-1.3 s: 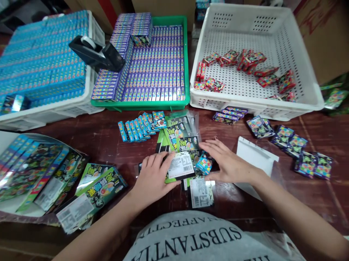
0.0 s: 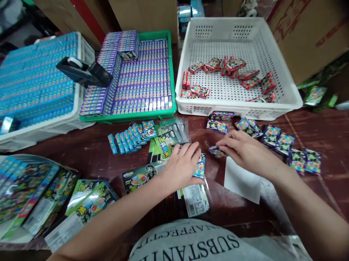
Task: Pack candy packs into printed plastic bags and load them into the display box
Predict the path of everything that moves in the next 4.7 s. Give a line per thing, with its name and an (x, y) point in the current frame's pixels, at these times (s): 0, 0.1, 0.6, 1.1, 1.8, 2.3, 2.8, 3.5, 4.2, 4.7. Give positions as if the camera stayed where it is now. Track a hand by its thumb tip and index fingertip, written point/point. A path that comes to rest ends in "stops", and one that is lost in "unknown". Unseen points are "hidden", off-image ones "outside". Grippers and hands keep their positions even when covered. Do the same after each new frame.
green printed plastic bag: (150, 176) (150, 176) (157, 175) (155, 178) (161, 181) (169, 176) (172, 177) (178, 169) stops
blue candy pack: (200, 166) (199, 165) (196, 165) (198, 165) (197, 177) (200, 163) hidden hidden hidden hidden
purple candy pack: (217, 152) (214, 154) (202, 166) (215, 163) (211, 173) (211, 165) (209, 176) hidden hidden hidden
left hand: (206, 181)/(202, 151) (204, 185)/(201, 150) (166, 186)/(167, 158) (168, 189)/(167, 162) (172, 194)/(174, 163) (180, 187)/(177, 158) (184, 192)/(183, 161) (194, 150)/(197, 125) (197, 88)/(197, 77) (211, 71)/(207, 46)
right hand: (219, 149)/(214, 148) (214, 155)/(214, 154) (210, 177)/(195, 159) (217, 177)/(207, 153) (206, 194)/(193, 164) (203, 174)/(205, 150) (208, 194)/(200, 161) (253, 123)/(262, 101) (298, 99)/(309, 77) (290, 105)/(288, 95)

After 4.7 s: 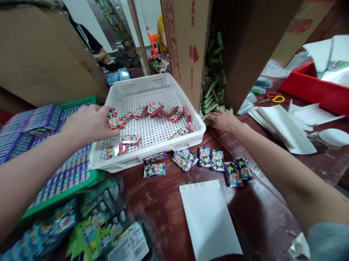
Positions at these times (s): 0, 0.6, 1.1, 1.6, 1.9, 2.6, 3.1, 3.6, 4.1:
green printed plastic bag: (117, 252) (117, 252) (117, 252) (117, 252) (117, 252) (117, 252) (117, 252) outside outside
red candy pack: (114, 120) (147, 202) outside outside outside outside outside outside outside
red candy pack: (116, 125) (154, 207) (156, 196) stops
green candy pack: hidden (206, 212) (216, 258) outside outside outside outside outside outside
left hand: (123, 131)/(112, 113) (151, 225)/(149, 191) outside outside/(197, 246) outside/(196, 235) outside outside outside/(126, 255) outside
right hand: (213, 126)/(207, 119) (216, 234)/(207, 210) outside/(222, 237) outside outside outside/(221, 246) outside outside outside

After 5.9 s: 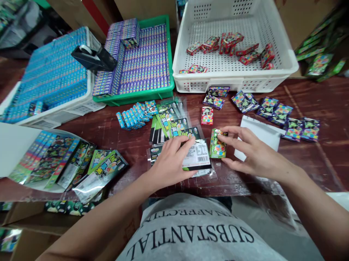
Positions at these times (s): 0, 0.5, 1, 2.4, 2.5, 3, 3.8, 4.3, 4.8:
green printed plastic bag: (181, 157) (180, 153) (198, 154) (200, 150) (201, 150) (211, 146) (242, 150) (244, 154) (238, 156)
green candy pack: (218, 144) (211, 151) (210, 134) hidden hidden hidden hidden hidden hidden
left hand: (194, 171)/(196, 139) (193, 166)/(196, 137) (197, 144)/(195, 131) (195, 142)/(195, 137) (194, 140)/(195, 138) (201, 137)/(203, 137) (237, 143)/(237, 145) (243, 146)/(243, 147) (234, 144)/(235, 143)
right hand: (225, 158)/(216, 139) (221, 160)/(205, 147) (218, 142)/(214, 131) (216, 143)/(220, 131) (216, 144)/(218, 135) (219, 145)/(216, 138) (268, 116)/(262, 116) (265, 119)/(261, 121) (255, 143)/(248, 123)

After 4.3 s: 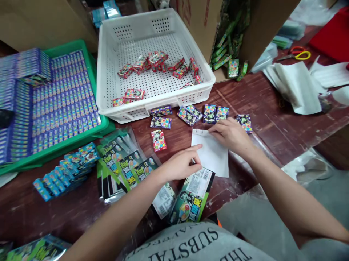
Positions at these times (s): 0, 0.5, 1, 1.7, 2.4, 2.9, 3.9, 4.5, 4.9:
green printed plastic bag: (193, 194) (188, 198) (180, 216) (140, 205) (146, 238) (139, 255) outside outside outside
left hand: (199, 167)/(199, 169) (189, 171)/(191, 170) (181, 190)/(182, 184) (126, 234)/(114, 207) (125, 208)/(126, 207) (125, 216)/(125, 215) (103, 252)/(106, 243) (90, 243)/(95, 228) (98, 239)/(103, 224)
right hand: (211, 131)/(209, 132) (204, 170)/(193, 149) (192, 185)/(180, 168) (167, 199)/(180, 162) (154, 210)/(155, 173) (137, 215)/(141, 173) (120, 245)/(113, 221) outside/(73, 260) (105, 224)/(100, 212)

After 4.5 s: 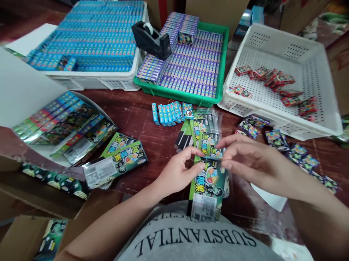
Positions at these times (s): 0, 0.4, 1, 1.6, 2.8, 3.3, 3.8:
green printed plastic bag: (207, 188) (210, 189) (162, 151) (126, 153) (85, 158) stops
green printed plastic bag: hidden hidden (221, 175) (221, 175) (221, 175) (204, 166) (187, 175)
pile of filled printed bags: (116, 160) (116, 160) (116, 160) (116, 164) (107, 160) stops
left hand: (206, 165)/(204, 159) (209, 167)/(208, 160) (147, 201)/(127, 146) (96, 188)/(67, 161) (218, 168)/(218, 161) (207, 165)/(200, 153) (196, 177)/(204, 172)
right hand: (225, 165)/(226, 167) (219, 162)/(219, 152) (179, 129)/(181, 130) (140, 130)/(142, 133) (210, 158)/(214, 146) (226, 147)/(223, 138) (205, 169)/(208, 163)

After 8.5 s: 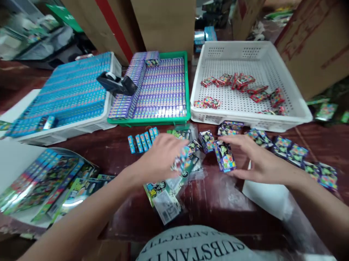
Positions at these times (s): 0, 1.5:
green printed plastic bag: (161, 194) (178, 197)
purple candy pack: (225, 156) (224, 217)
blue candy pack: (181, 159) (213, 209)
left hand: (182, 167)/(192, 144) (195, 225)/(200, 192)
right hand: (228, 169)/(220, 140) (218, 225)/(209, 199)

